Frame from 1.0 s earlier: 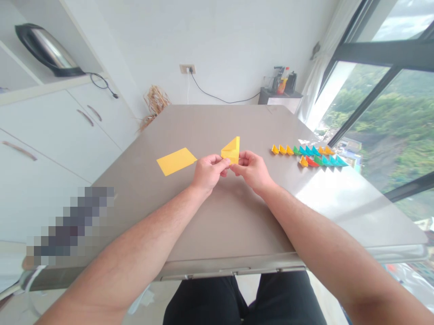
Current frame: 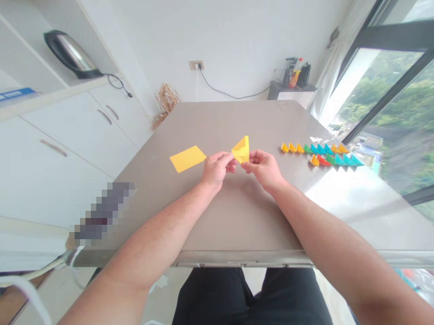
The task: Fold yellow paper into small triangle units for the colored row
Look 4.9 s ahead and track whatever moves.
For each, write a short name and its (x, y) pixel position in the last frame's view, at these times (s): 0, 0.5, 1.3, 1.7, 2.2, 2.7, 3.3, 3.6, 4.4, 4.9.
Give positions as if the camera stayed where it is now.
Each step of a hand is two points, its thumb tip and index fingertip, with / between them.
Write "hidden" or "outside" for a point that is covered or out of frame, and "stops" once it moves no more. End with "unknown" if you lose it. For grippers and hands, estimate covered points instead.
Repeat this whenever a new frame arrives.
folded yellow paper: (242, 151) (244, 153) (236, 149) (234, 154) (240, 158) (240, 163) (242, 168) (242, 166) (242, 167) (241, 163)
left hand: (233, 155)/(234, 161) (241, 161)/(235, 167) (238, 159)/(233, 164) (239, 162)/(235, 167) (240, 158)/(237, 160) (242, 165)/(239, 155) (242, 165)/(238, 163) (240, 163)/(237, 160) (241, 163)/(236, 162) (240, 160)/(235, 159)
right hand: (241, 166)/(244, 161) (241, 167)/(239, 163) (241, 161)/(246, 168) (244, 158)/(251, 164) (247, 161)/(244, 159) (247, 163)/(240, 157) (245, 166)/(246, 164) (249, 165)/(250, 162) (250, 166)/(243, 163) (249, 160)/(245, 159)

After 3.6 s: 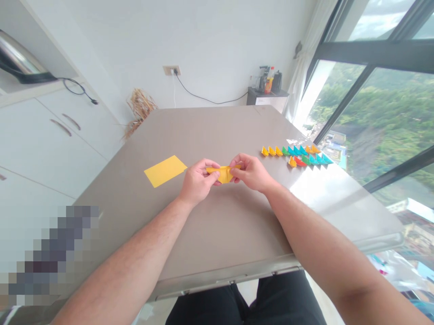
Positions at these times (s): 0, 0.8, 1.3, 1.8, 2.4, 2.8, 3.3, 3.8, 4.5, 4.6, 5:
left hand: (222, 171)/(219, 169) (223, 172)/(218, 171) (221, 169)/(217, 168) (218, 168)/(214, 166) (216, 165)/(211, 167) (221, 169)/(213, 157) (225, 169)/(219, 171) (223, 168)/(220, 171) (224, 170)/(221, 173) (226, 173)/(221, 174) (221, 167)/(220, 173)
right hand: (231, 173)/(232, 170) (233, 174)/(226, 171) (231, 169)/(227, 167) (232, 169)/(229, 166) (228, 165)/(229, 167) (224, 170)/(229, 167) (225, 171)/(226, 173) (225, 171)/(226, 174) stops

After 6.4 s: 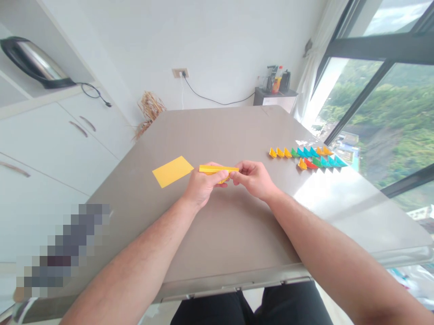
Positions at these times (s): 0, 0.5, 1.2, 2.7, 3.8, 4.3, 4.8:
folded yellow paper: (220, 171) (220, 170) (222, 171) (221, 168) (228, 169) (229, 173) (229, 174)
left hand: (229, 172)/(224, 172) (228, 170)/(226, 171) (229, 170)/(230, 171) (214, 161)/(215, 165) (220, 166)/(215, 156) (226, 168)/(222, 166) (221, 169)/(223, 166)
right hand: (229, 173)/(234, 178) (230, 171)/(234, 176) (229, 173)/(233, 173) (233, 167)/(236, 172) (234, 167)/(232, 166) (234, 169)/(230, 166) (238, 172)/(233, 166)

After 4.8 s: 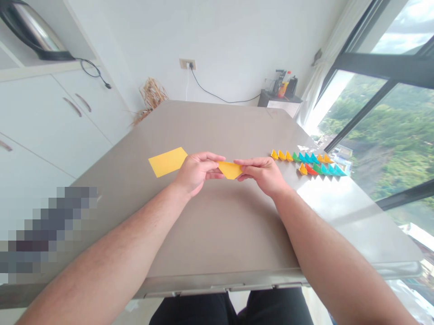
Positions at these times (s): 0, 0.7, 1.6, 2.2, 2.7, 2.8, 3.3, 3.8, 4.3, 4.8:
left hand: (222, 164)/(224, 161) (220, 165)/(220, 163) (232, 168)/(220, 165) (233, 169)/(228, 166) (232, 166)/(229, 167) (231, 164)/(227, 166) (226, 160)/(226, 166) (231, 169)/(229, 170) (231, 169)/(230, 169) (230, 163)/(227, 165)
right hand: (239, 168)/(234, 162) (242, 168)/(239, 166) (231, 170)/(233, 173) stops

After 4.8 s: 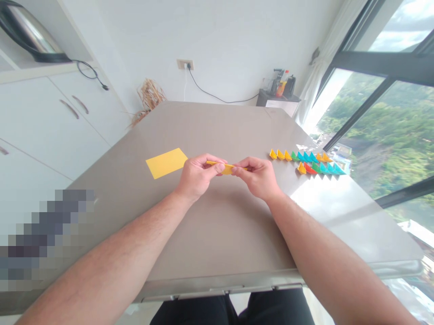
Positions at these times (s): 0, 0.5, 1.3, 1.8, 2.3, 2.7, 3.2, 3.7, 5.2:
left hand: (228, 164)/(225, 166) (225, 162)/(222, 164) (229, 169)/(230, 171) (216, 156)/(215, 161) (226, 161)/(222, 163) (223, 157)/(223, 159) (230, 167)/(228, 153) (232, 174)/(236, 162) (228, 166)/(228, 154)
right hand: (231, 168)/(234, 172) (232, 166)/(233, 170) (233, 173)/(234, 179) (236, 170)/(236, 175) (231, 171)/(233, 178) (228, 173)/(227, 177) (224, 173)/(227, 179) (234, 173)/(231, 169) (231, 174)/(222, 165)

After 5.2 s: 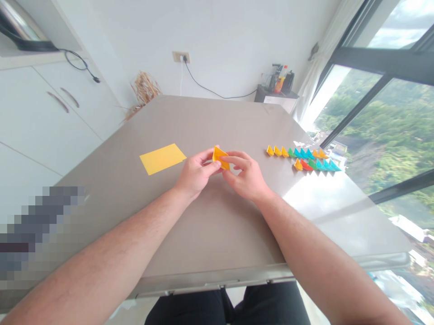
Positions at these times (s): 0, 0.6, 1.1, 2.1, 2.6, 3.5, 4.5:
folded yellow paper: (220, 158) (221, 154) (217, 155) (224, 163) (225, 166) (227, 162) (229, 173)
left hand: (223, 162)/(224, 149) (220, 158)/(220, 146) (216, 153)/(221, 155) (223, 161)/(224, 149) (229, 165)/(227, 163) (228, 165)/(225, 166) (228, 168)/(227, 170)
right hand: (227, 170)/(218, 161) (226, 172)/(216, 164) (227, 170)/(221, 163) (229, 168)/(228, 172) (229, 167)/(231, 173) (232, 161)/(232, 160) (232, 169)/(232, 169)

